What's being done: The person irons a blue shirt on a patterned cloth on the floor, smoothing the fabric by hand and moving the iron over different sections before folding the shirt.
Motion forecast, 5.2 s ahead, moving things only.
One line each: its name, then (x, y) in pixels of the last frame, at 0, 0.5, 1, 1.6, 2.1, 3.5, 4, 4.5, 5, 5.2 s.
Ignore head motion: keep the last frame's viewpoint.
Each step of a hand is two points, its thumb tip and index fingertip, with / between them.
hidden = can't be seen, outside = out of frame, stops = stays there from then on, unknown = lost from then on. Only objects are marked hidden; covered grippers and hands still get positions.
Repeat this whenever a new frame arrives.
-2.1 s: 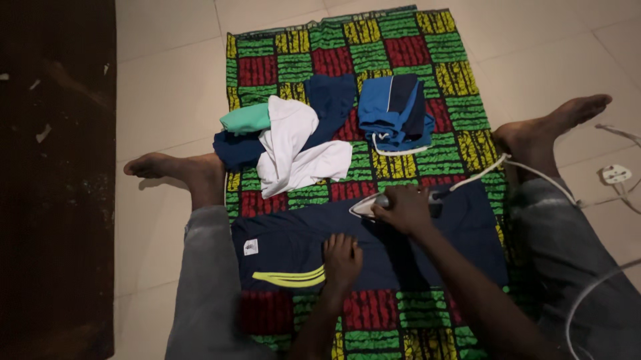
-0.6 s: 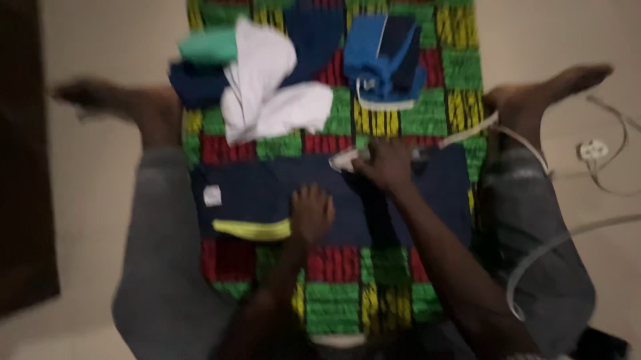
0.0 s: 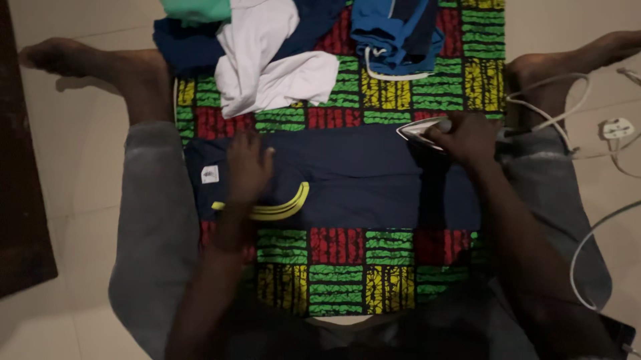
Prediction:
electric clothes iron: (443, 134) (336, 138) (424, 151) (344, 152) (433, 158) (387, 185) (411, 194) (454, 197) (525, 177) (604, 168)
left hand: (272, 150)/(258, 134) (227, 135)/(224, 119) (215, 142)/(216, 128) (248, 148)/(234, 134) (252, 159)/(240, 137) (371, 271)/(375, 262) (335, 206)/(331, 191) (331, 198)/(329, 187) (338, 202)/(337, 186) (413, 220)/(412, 209)
right hand: (427, 133)/(445, 130) (323, 147)/(337, 133) (416, 162)/(418, 146) (334, 162)/(348, 143) (419, 167)/(431, 154) (374, 196)/(380, 179) (395, 205)/(401, 193) (441, 209)/(444, 197) (502, 185)/(513, 182) (602, 167)/(616, 170)

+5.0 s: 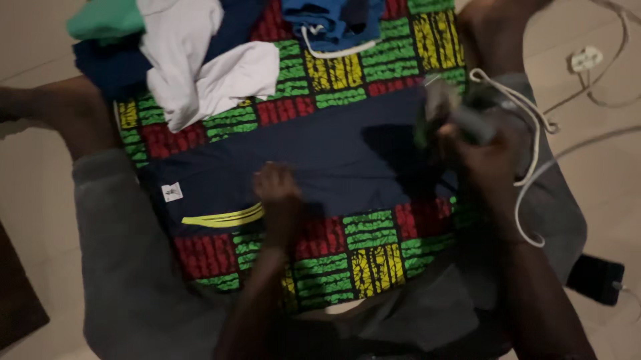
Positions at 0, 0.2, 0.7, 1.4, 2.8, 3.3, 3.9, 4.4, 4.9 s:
electric clothes iron: (463, 122) (548, 89) outside (625, 118) (623, 80) (441, 46) (424, 45) stops
navy shirt with yellow stripes: (306, 165) (306, 165) (306, 165) (306, 165) (306, 165) (306, 165) (297, 163) (298, 174) (304, 195)
left hand: (299, 184)/(294, 169) (378, 186)/(376, 176) (423, 146)/(414, 146) (435, 151)/(432, 147) (272, 195)/(261, 185) (305, 228)/(298, 216) (180, 168)/(172, 136) (165, 185)/(160, 171) (167, 220)/(172, 210)
right hand: (443, 135)/(456, 129) (538, 94)/(555, 94) (607, 117)/(586, 119) (637, 119)/(611, 120) (596, 79)/(600, 71) (444, 51)/(452, 47) (392, 111)/(390, 97) (415, 131)/(408, 117) (429, 187)/(425, 177)

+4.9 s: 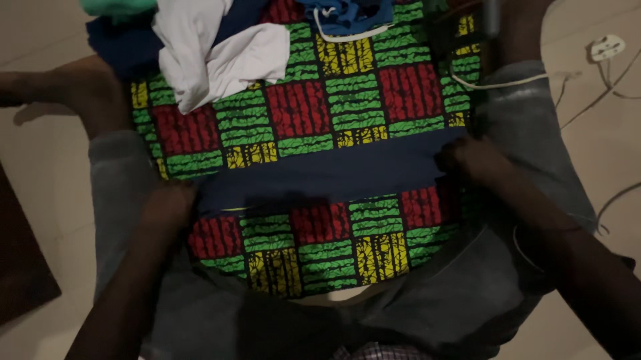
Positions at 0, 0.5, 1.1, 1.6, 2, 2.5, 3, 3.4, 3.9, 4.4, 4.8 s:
electric clothes iron: (467, 22) (467, 22) (467, 22) (467, 22) (467, 22) (461, 4) (350, 154) (369, 152) (374, 157) (354, 162) (400, 150)
left hand: (185, 197)/(189, 188) (197, 209)/(192, 196) (277, 172)/(238, 151) (240, 171)/(192, 171) (363, 202)/(351, 175) (351, 211)/(349, 184) (291, 181)/(261, 156) (298, 184)/(279, 156) (297, 176)/(281, 154) (294, 173)/(290, 160) (292, 175)/(264, 152)
right hand: (449, 171)/(445, 160) (447, 178)/(443, 173) (391, 157)/(397, 132) (445, 143)/(443, 115) (484, 45)/(546, 15) (496, 0)/outside (342, 170)/(355, 152) (358, 168)/(377, 156) (363, 167)/(379, 154) (338, 171)/(350, 150) (375, 158)/(394, 143)

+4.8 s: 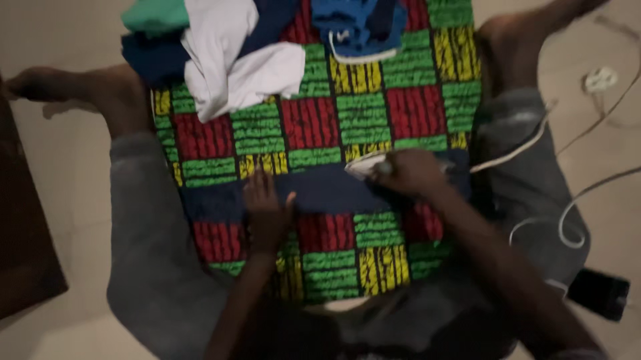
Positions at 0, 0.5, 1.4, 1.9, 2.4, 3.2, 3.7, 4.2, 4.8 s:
electric clothes iron: (393, 168) (351, 184) (356, 194) (440, 184) (422, 191) (380, 191) (355, 202) (317, 203) (287, 218)
left hand: (293, 192)/(269, 170) (215, 195)/(182, 199) (287, 186)/(270, 172) (293, 189)/(278, 176) (345, 207)/(338, 186) (314, 217)/(296, 197) (248, 218)/(225, 208) (310, 210)/(309, 203) (213, 227)/(210, 222)
right hand: (370, 179)/(387, 166) (331, 201)/(344, 185) (347, 194)/(355, 186) (437, 169)/(465, 159) (421, 177)/(440, 162) (365, 198)/(377, 177) (352, 218)/(364, 204) (318, 217)/(318, 205) (282, 235)/(286, 218)

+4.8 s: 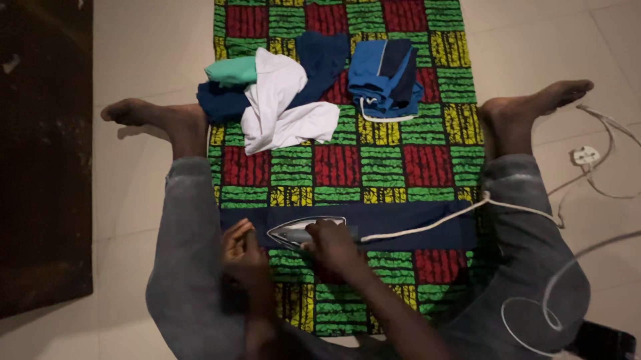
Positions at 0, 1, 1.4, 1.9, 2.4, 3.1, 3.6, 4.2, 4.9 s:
electric clothes iron: (311, 234) (275, 224) (297, 222) (333, 222) (410, 220) (457, 198) (470, 113) (469, 124) (470, 131)
left hand: (249, 229)/(247, 224) (217, 232)/(207, 247) (259, 205)/(238, 202) (277, 208)/(245, 201) (273, 209)/(242, 201) (248, 213)/(218, 218) (243, 224)/(222, 233) (247, 224)/(231, 221) (243, 224)/(210, 237)
right hand: (305, 248)/(311, 234) (277, 244)/(278, 227) (313, 241)/(310, 225) (352, 240)/(351, 225) (430, 234)/(434, 229) (474, 205)/(479, 205) (487, 120)/(492, 116) (469, 139)/(473, 131) (444, 181)/(451, 176)

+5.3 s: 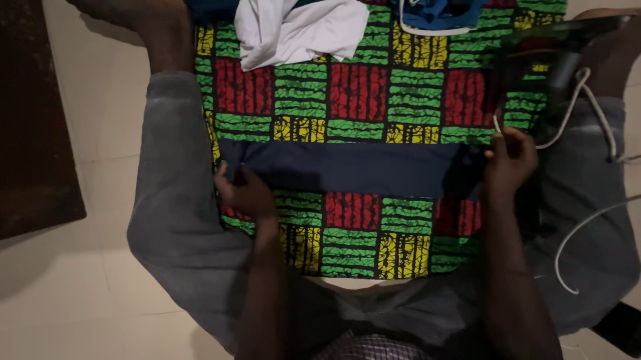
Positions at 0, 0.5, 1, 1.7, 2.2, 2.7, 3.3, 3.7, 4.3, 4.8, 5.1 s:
navy shirt with yellow stripes: (361, 168) (376, 171) (309, 157) (273, 195) (434, 130) (434, 128) (418, 125) (420, 109) (425, 173) (425, 190) (425, 183)
left hand: (244, 166)/(224, 161) (216, 152)/(181, 147) (126, 141)/(68, 125) outside outside outside (415, 35)/(406, 8) outside (407, 167)/(426, 155) (393, 211)/(423, 183) (426, 96)/(402, 100)
right hand: (498, 133)/(504, 131) (393, 184)/(412, 144) (370, 197)/(377, 166) (384, 202)/(384, 183) (362, 234)/(361, 220) (393, 247)/(394, 246) (441, 72)/(462, 55) (439, 53)/(463, 31) (445, 153)/(434, 146) (415, 183)/(440, 167) (416, 175)/(447, 156)

